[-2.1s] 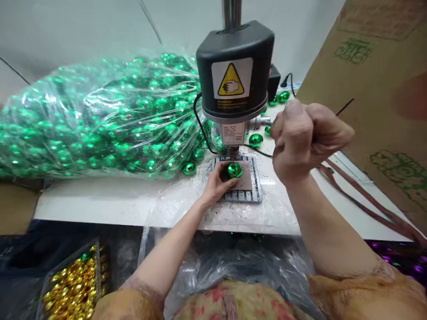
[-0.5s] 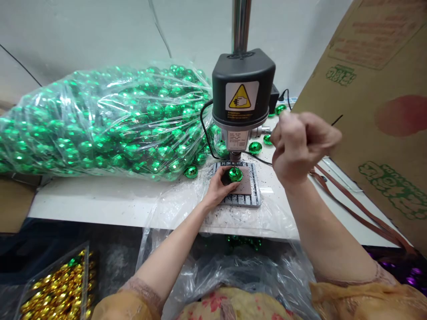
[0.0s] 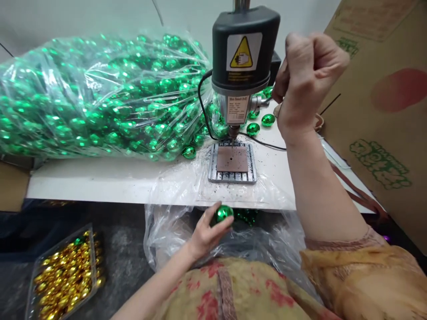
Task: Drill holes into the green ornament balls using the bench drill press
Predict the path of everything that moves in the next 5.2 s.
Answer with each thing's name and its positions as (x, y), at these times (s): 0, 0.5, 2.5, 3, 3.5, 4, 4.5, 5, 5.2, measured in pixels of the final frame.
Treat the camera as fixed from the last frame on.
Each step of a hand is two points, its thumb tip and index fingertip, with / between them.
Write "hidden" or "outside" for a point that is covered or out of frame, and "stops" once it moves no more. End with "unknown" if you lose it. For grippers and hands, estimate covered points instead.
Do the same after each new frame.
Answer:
green ornament ball: (189, 153) (189, 153) (189, 153) (189, 153) (189, 153) (187, 145) (211, 145) (221, 146) (224, 148)
drill press lever with red knob: (278, 89) (276, 91) (272, 75) (276, 68) (279, 59) (279, 51) (281, 59) (280, 62) (280, 63)
left hand: (225, 226)/(232, 218) (221, 239)/(222, 230) unknown
right hand: (294, 35)/(297, 79) (298, 37)/(302, 75) (279, 46)/(288, 82) unknown

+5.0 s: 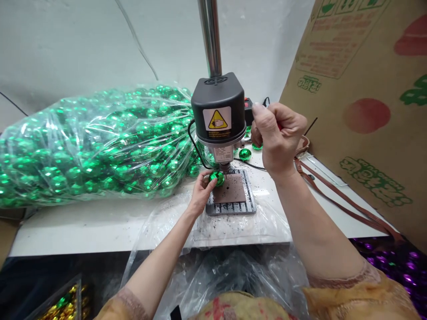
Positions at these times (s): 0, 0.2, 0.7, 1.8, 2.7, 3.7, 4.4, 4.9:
green ornament ball: (217, 179) (220, 180) (228, 184) (228, 184) (228, 184) (234, 262) hidden hidden
drill press lever with red knob: (254, 123) (254, 123) (253, 125) (257, 149) (256, 153) (258, 131) (255, 120) (245, 102)
left hand: (217, 178)/(213, 172) (222, 179)/(217, 172) (232, 189)/(225, 176) (233, 190)/(227, 177) (233, 190)/(227, 177) (234, 270)/(234, 254) (223, 281)/(230, 279) (269, 274)/(282, 269)
right hand: (255, 101)/(268, 137) (254, 100)/(267, 137) (254, 101)/(268, 137) (258, 145)/(268, 169) (255, 161)/(271, 177) (259, 98)/(278, 130) (250, 100)/(267, 133) (250, 60)/(257, 99)

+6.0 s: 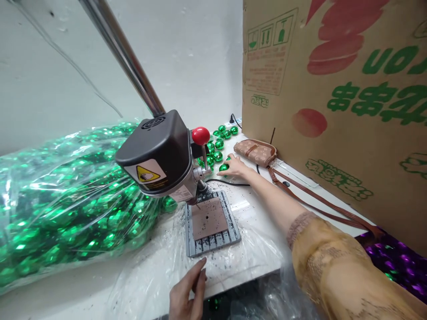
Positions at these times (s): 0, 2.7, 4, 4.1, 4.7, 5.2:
handful of green ornament balls: (225, 165) (164, 242) hidden hidden hidden hidden
handful of green ornament balls: hidden hidden (158, 250) (156, 250) (168, 235) (168, 235)
left hand: (202, 273)/(202, 260) (158, 236)/(154, 227) (122, 261)/(142, 246) (140, 250)/(142, 242) (154, 245)/(148, 237) (152, 249)/(150, 238)
right hand: (221, 169)/(224, 163) (212, 153)/(215, 148) (149, 277)/(150, 239) (153, 275)/(145, 245) (223, 171)/(224, 167) unknown

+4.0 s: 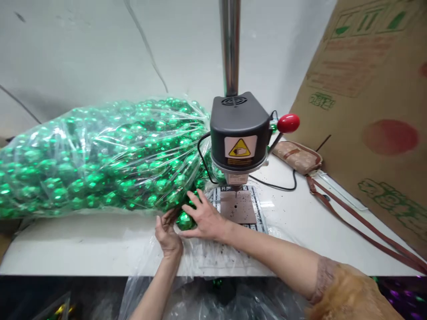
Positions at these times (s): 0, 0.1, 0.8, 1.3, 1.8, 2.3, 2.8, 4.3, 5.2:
handful of green ornament balls: (186, 218) (185, 217) (197, 208) (197, 208) (197, 208) (197, 208) hidden hidden hidden
handful of green ornament balls: hidden hidden hidden hidden (266, 170) (232, 244) (190, 192) (195, 198) (195, 198)
left hand: (158, 217)/(172, 210) (173, 212)/(173, 207) (186, 212)/(180, 204) (183, 215)/(181, 206) (184, 216)/(186, 207) (176, 219)/(184, 209) (180, 216)/(179, 207) (189, 221)/(183, 208) (188, 238)/(180, 221)
right hand: (180, 237)/(183, 206) (183, 237)/(179, 209) (265, 164)/(265, 160) unknown

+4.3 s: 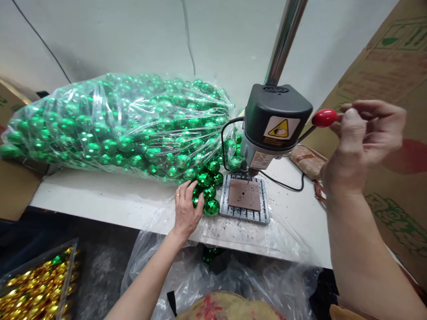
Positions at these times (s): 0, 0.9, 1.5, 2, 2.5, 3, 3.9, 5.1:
green ornament ball: (211, 208) (211, 208) (211, 208) (211, 208) (211, 208) (227, 225) hidden (234, 229)
pair of green ornament balls: hidden hidden (295, 169) (174, 217) (180, 204) (190, 212) (187, 212) (186, 210)
left hand: (201, 194)/(197, 182) (194, 211)/(190, 195) (190, 212)/(188, 198) (154, 219)/(161, 203) unknown

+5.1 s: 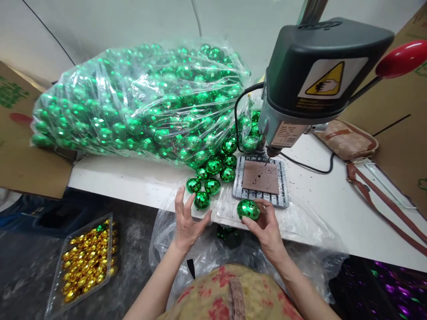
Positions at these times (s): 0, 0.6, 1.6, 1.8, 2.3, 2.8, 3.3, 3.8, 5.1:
drill press lever with red knob: (402, 60) (402, 60) (402, 60) (395, 60) (381, 58) (371, 74) (370, 117) (347, 129) (348, 127)
green ornament ball: (248, 211) (246, 211) (250, 169) (253, 166) (256, 167) (261, 169) stops
left hand: (208, 208)/(196, 193) (242, 227)/(238, 203) (253, 165)/(246, 160) (260, 165)/(248, 159) (262, 168)/(252, 157) (269, 176)/(261, 163) stops
right hand: (244, 217)/(252, 201) (241, 219)/(249, 201) outside unknown

